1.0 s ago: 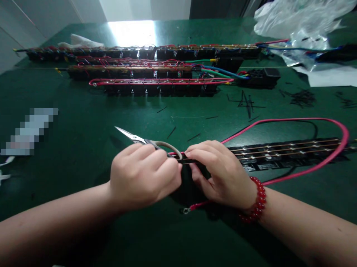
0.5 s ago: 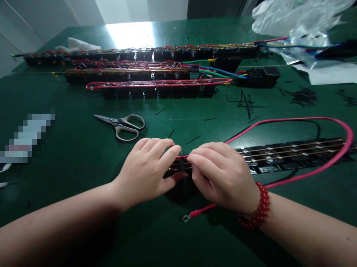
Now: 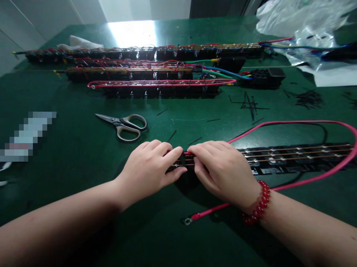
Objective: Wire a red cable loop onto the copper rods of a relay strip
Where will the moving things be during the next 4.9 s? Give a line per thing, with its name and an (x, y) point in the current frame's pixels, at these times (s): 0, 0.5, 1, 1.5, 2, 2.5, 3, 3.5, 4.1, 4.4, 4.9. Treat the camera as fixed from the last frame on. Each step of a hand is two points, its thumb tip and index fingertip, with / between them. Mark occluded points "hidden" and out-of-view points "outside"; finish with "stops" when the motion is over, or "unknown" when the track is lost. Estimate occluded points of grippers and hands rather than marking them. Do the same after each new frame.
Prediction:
black relay strip with copper rods: (243, 162) (245, 161) (243, 161) (236, 158) (233, 158) (232, 158) (229, 160) (228, 158) (223, 160) stops
red cable with ring terminal: (266, 122) (270, 120) (269, 121) (261, 120) (262, 123) (259, 123) (256, 123) (257, 123) (256, 124) (264, 123) (265, 122)
left hand: (183, 167)/(180, 151) (182, 167)/(182, 151) (180, 164)/(182, 150) (172, 160)/(181, 140) (174, 157)/(176, 141) (177, 159)/(177, 144) (181, 161)/(167, 141) (179, 159)/(168, 139) (179, 162)/(181, 146) stops
right hand: (195, 158)/(189, 155) (196, 157)/(190, 156) (195, 158)/(189, 156) (191, 161)/(189, 147) (187, 162)/(189, 147) (188, 162)/(188, 145) (189, 162)/(195, 147) (186, 163)/(202, 151) (190, 158)/(199, 147) (245, 112)/(248, 98) (245, 114)/(238, 98)

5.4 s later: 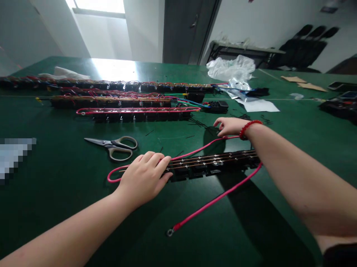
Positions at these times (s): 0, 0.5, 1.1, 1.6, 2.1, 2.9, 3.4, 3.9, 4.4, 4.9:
red cable with ring terminal: (222, 138) (221, 138) (219, 141) (222, 142) (215, 141) (210, 142) stops
bunch of black zip ties: (210, 128) (203, 121) (203, 128) (189, 188) (177, 200) (180, 196) (180, 196) (180, 196) hidden hidden
left hand: (170, 172)/(170, 159) (169, 172)/(171, 160) (169, 171)/(171, 160) (169, 171)/(170, 159) (169, 172)/(169, 158) (168, 172)/(169, 157) (176, 196)/(174, 189) (171, 187)/(171, 188) (172, 183)/(172, 185) (172, 180)/(174, 181)
right hand: (219, 136)/(213, 128) (202, 126)/(205, 125) (197, 128)/(200, 126) (198, 179)/(196, 181) (178, 196)/(178, 193) (194, 166)/(187, 168) (189, 163)/(182, 168) (188, 163)/(182, 168) (188, 170)/(182, 172) (180, 183)/(179, 180)

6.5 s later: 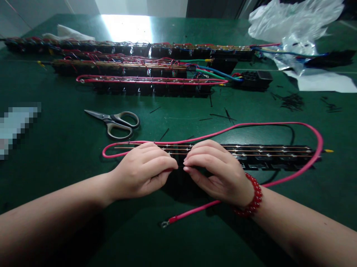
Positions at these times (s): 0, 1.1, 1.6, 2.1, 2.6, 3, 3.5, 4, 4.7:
black relay strip with copper rods: (215, 156) (207, 158) (206, 158) (207, 158) (208, 161) stops
red cable with ring terminal: (239, 125) (232, 123) stops
black zip tie: (181, 166) (190, 155) (189, 160) (186, 161) (182, 160) (181, 157) stops
left hand: (169, 167)/(176, 169) (162, 158)/(167, 146) (160, 159)/(164, 150) (160, 159)/(167, 153) (165, 165)/(172, 158) (164, 164)/(176, 147) stops
right hand: (185, 169)/(186, 168) (198, 159)/(198, 163) (199, 164)/(197, 169) (192, 165)/(192, 170) (184, 167)/(184, 168) (186, 164)/(183, 165) (187, 160)/(184, 162) stops

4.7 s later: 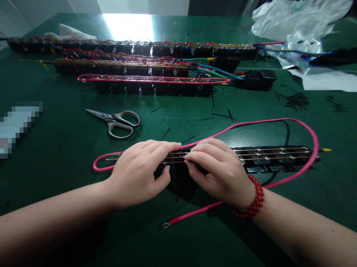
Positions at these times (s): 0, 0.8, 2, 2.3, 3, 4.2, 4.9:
red cable with ring terminal: (235, 125) (236, 124) (240, 121) (240, 121) (239, 122) (241, 120) (242, 120)
black zip tie: (183, 155) (182, 155) (186, 150) (185, 150) (183, 151) (184, 150) (183, 148)
right hand: (188, 160)/(186, 162) (188, 161)/(185, 163) (189, 149)/(186, 154) (188, 150)/(183, 152) (185, 151)/(180, 153) (186, 152)/(180, 153) (185, 147)/(184, 150)

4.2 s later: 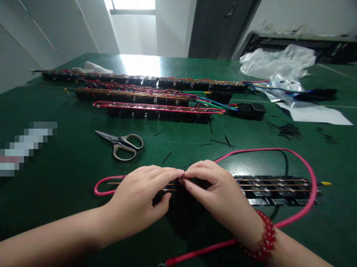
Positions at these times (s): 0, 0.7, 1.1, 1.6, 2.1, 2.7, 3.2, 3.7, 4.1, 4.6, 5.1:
black zip tie: (182, 177) (182, 174) (181, 173) (179, 173) (178, 174) (178, 173) (177, 171) (176, 170) (173, 172) (168, 173) (170, 173)
left hand: (166, 190)/(184, 174) (166, 189)/(183, 174) (165, 188)/(181, 172) (166, 187)/(178, 173) (167, 185)/(177, 176) (167, 185)/(177, 177) (169, 186)/(177, 178) (167, 181)/(174, 174) (164, 177)/(168, 172) (162, 174)/(165, 174) (166, 177)/(168, 174)
right hand: (185, 179)/(178, 180) (184, 174)/(182, 177) (184, 173)/(180, 176) (182, 173)/(180, 178) (182, 174)/(181, 179) (181, 173)/(180, 177) (180, 172)/(178, 173) (181, 172)/(177, 171) (181, 176)/(175, 175) (177, 182)/(166, 174) (177, 181)/(170, 176)

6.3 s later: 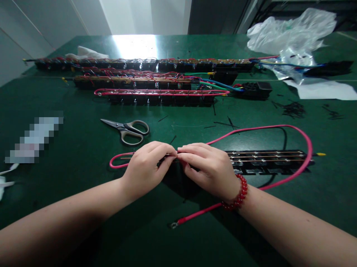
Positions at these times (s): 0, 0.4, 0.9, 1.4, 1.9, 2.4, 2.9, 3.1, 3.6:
left hand: (172, 155)/(175, 156) (170, 153)/(174, 154) (169, 152)/(172, 155) (170, 151)/(173, 154) (171, 152)/(174, 155) (172, 155)/(175, 158) (170, 155)/(174, 159) (172, 159)/(177, 162) (181, 165)/(175, 151)
right hand: (183, 160)/(175, 159) (184, 159)/(176, 157) (183, 159)/(176, 158) (184, 159)/(177, 159) (184, 159)/(177, 158) (184, 160)/(176, 158) (183, 158)/(176, 158) (184, 157)/(180, 158) (179, 165)/(183, 158)

